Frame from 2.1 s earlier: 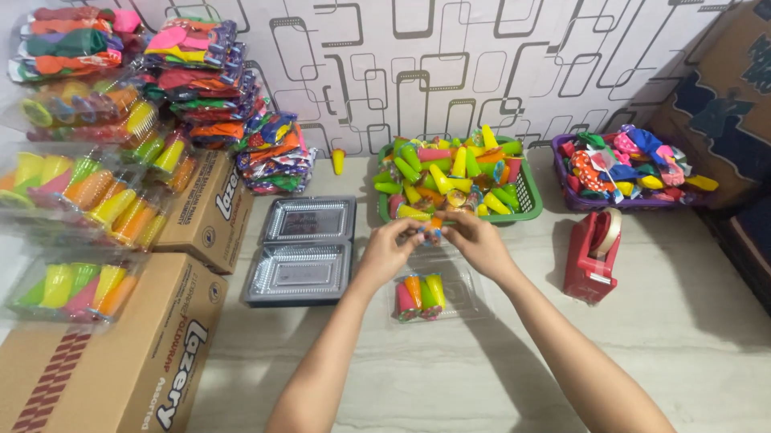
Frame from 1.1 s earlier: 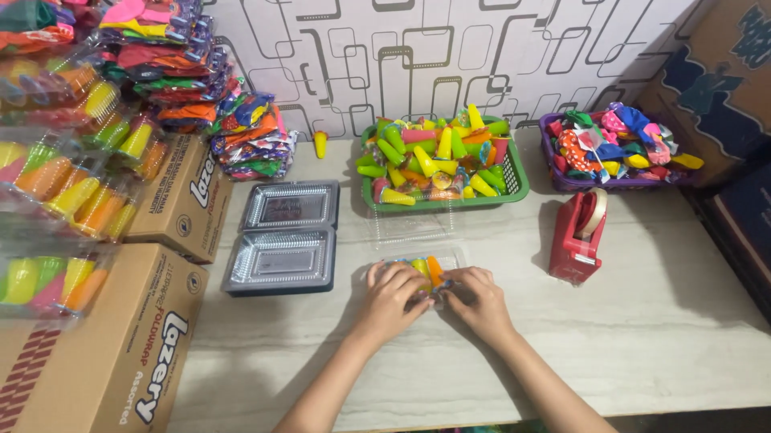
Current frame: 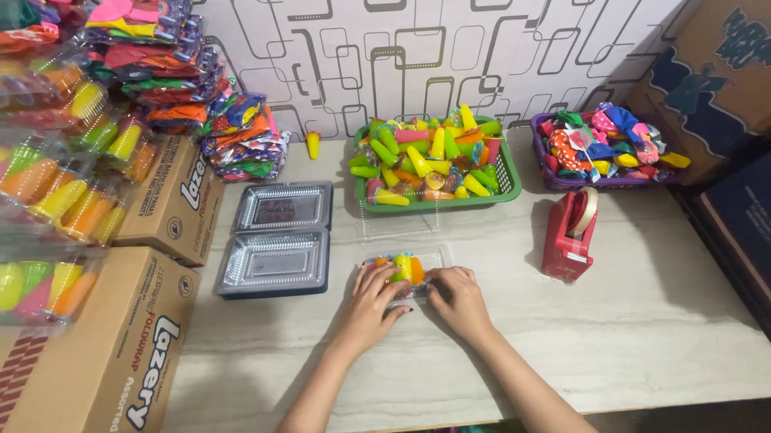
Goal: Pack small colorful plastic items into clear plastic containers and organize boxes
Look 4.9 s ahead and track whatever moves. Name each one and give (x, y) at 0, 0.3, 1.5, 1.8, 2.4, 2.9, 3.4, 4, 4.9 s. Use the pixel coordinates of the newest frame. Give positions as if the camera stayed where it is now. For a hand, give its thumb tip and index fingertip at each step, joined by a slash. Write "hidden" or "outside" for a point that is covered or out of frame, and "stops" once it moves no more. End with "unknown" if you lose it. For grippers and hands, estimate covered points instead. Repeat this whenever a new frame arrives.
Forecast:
pink plastic cone: (411, 136) (411, 136) (411, 136) (411, 136) (411, 136) (412, 128) (414, 156) (436, 224) (423, 258)
left hand: (410, 309)/(409, 284) (406, 309)/(405, 284) (386, 201)/(388, 186) (396, 163)/(395, 144) (400, 154)/(396, 133) (402, 147)/(400, 121) (404, 158)/(398, 141) (435, 223)/(430, 211) (407, 247)/(415, 245)
right hand: (431, 288)/(428, 281) (425, 286)/(422, 280) (457, 185)/(451, 183) (442, 148)/(440, 137) (427, 144)/(431, 138) (427, 139)/(432, 134) (427, 168)/(432, 159) (433, 237)/(449, 232) (427, 266)/(435, 266)

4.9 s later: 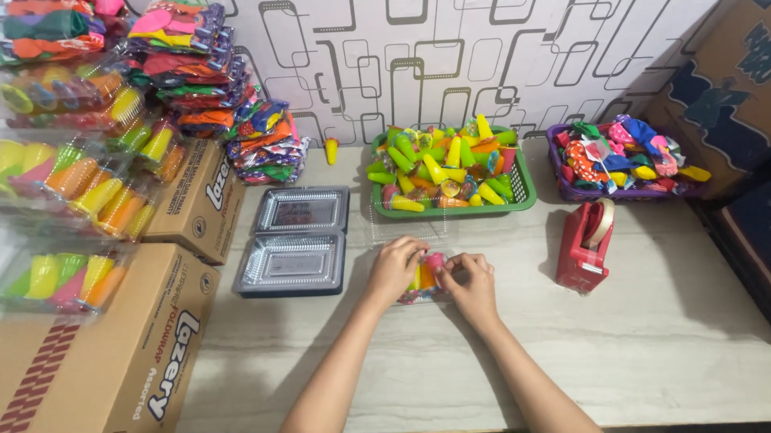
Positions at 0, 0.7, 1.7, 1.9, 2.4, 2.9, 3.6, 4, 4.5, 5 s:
yellow plastic cone: (435, 168) (435, 168) (435, 168) (435, 168) (435, 168) (435, 168) (452, 174) (453, 177) (452, 163) (463, 207)
left hand: (421, 252)/(429, 250) (423, 303)/(415, 257) (417, 311)/(404, 269) (415, 311)/(405, 268) (415, 303)/(404, 265) (420, 241)/(420, 216) (433, 168)/(441, 157) (441, 169)/(438, 159) (443, 146)/(444, 144) (457, 186)/(460, 182)
right hand: (440, 272)/(448, 272) (441, 273)/(440, 270) (448, 283)/(447, 287) (447, 283)/(447, 287) (450, 284)/(447, 283) (489, 232)/(484, 227) (466, 180)/(467, 163) (456, 185)/(457, 170) (463, 167)/(464, 155) (470, 221)/(471, 205)

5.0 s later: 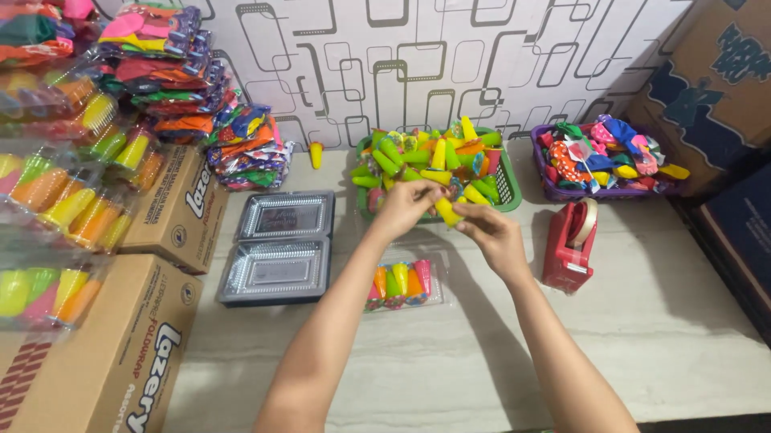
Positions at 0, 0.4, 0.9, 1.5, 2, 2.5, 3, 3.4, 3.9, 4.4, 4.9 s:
yellow plastic cone: (447, 212) (437, 261) (435, 277) (434, 280) (434, 283) (435, 281) stops
left hand: (441, 190)/(444, 186) (429, 241)/(436, 242) (418, 274)/(422, 266) (411, 306)/(423, 292) (411, 305)/(423, 294) (376, 304)/(382, 291) (363, 304)/(372, 299) stops
right hand: (454, 225)/(455, 210) (450, 270)/(446, 258) (445, 292)/(443, 284) (443, 300)/(444, 296) (443, 301)/(441, 298) (439, 299)/(436, 291) (420, 303)/(418, 294) (421, 301)/(416, 294) (418, 301)/(416, 294) (399, 307)/(395, 301) (398, 304)/(395, 299)

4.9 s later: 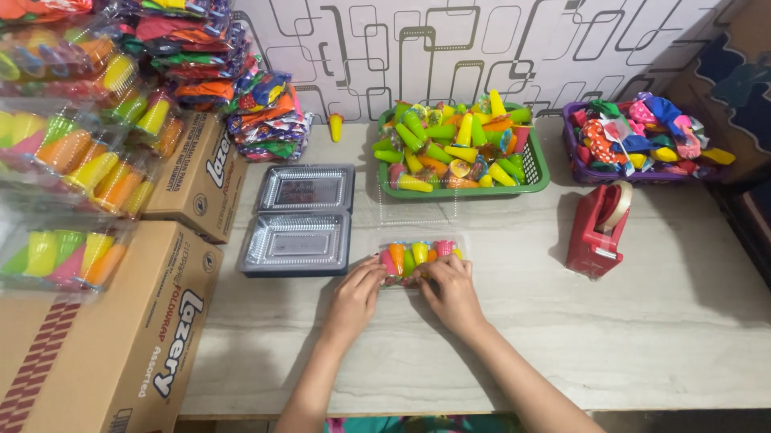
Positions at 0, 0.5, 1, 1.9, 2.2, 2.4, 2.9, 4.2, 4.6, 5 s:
clear plastic clamshell container: (423, 259) (422, 260) (420, 260) (421, 261) (420, 261) (420, 260) (421, 262) (433, 243) stops
left hand: (381, 278)/(389, 274) (393, 280)/(394, 273) (407, 281)/(410, 275) (426, 282)/(429, 277) (425, 281)/(429, 277) (424, 283)/(429, 277) (393, 270)/(390, 252) (384, 207)/(365, 182) (364, 223)/(395, 220) (408, 258)/(410, 245)
right hand: (419, 281)/(415, 276) (437, 282)/(438, 267) (441, 279)/(437, 274) (461, 278)/(458, 274) (461, 279)/(458, 275) (461, 280)/(458, 275) (475, 265)/(475, 255) (504, 190)/(491, 178) (505, 211)/(486, 214) (483, 260)/(481, 252)

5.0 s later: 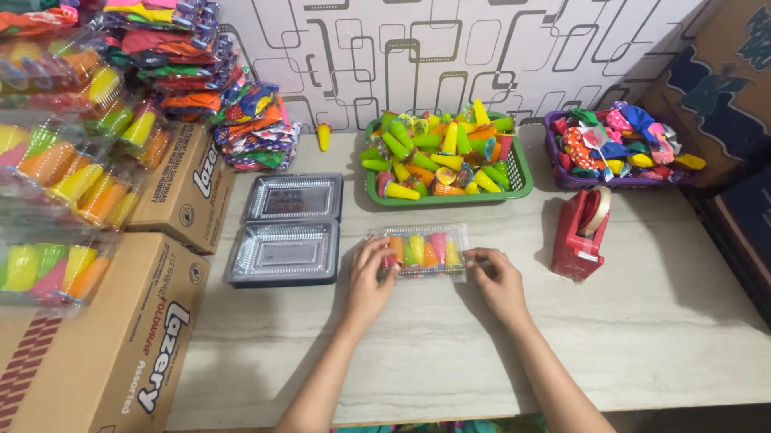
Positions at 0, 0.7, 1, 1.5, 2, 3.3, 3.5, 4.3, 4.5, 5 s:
clear plastic clamshell container: (418, 253) (419, 252) (425, 247) (433, 230) (434, 227) (433, 228) (434, 228) (435, 228) (435, 228) (443, 231)
orange plastic cone: (429, 255) (429, 255) (437, 251) (446, 231) stops
pink plastic cone: (438, 247) (438, 247) (447, 243) (455, 223) stops
yellow plastic cone: (452, 254) (452, 254) (460, 250) (466, 231) stops
left hand: (396, 264)/(398, 251) (407, 282)/(416, 265) (414, 277)/(423, 261) (424, 256)/(430, 243) (443, 260)/(454, 255) (447, 253)/(449, 255) (447, 254)/(451, 253) (460, 254)/(463, 255) (461, 253)/(463, 255) (467, 257)/(471, 256)
right hand: (469, 264)/(467, 257) (472, 272)/(471, 259) (478, 268)/(477, 254) (479, 248)/(479, 239) (483, 248)/(480, 241) (484, 254)/(485, 246) (483, 254)/(484, 246) (485, 253)/(485, 246) (490, 257)/(488, 245) (588, 275)/(583, 271)

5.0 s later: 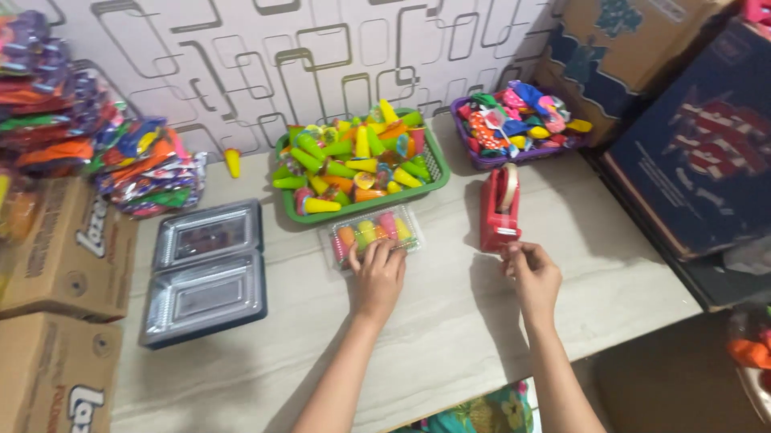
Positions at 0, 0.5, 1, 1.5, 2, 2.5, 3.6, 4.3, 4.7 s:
right hand: (514, 249)/(510, 246) (515, 228)/(517, 227) (511, 226)/(513, 226) (505, 226)/(506, 233) (512, 226)/(512, 229) (514, 237)/(511, 240) (508, 239)/(509, 242) stops

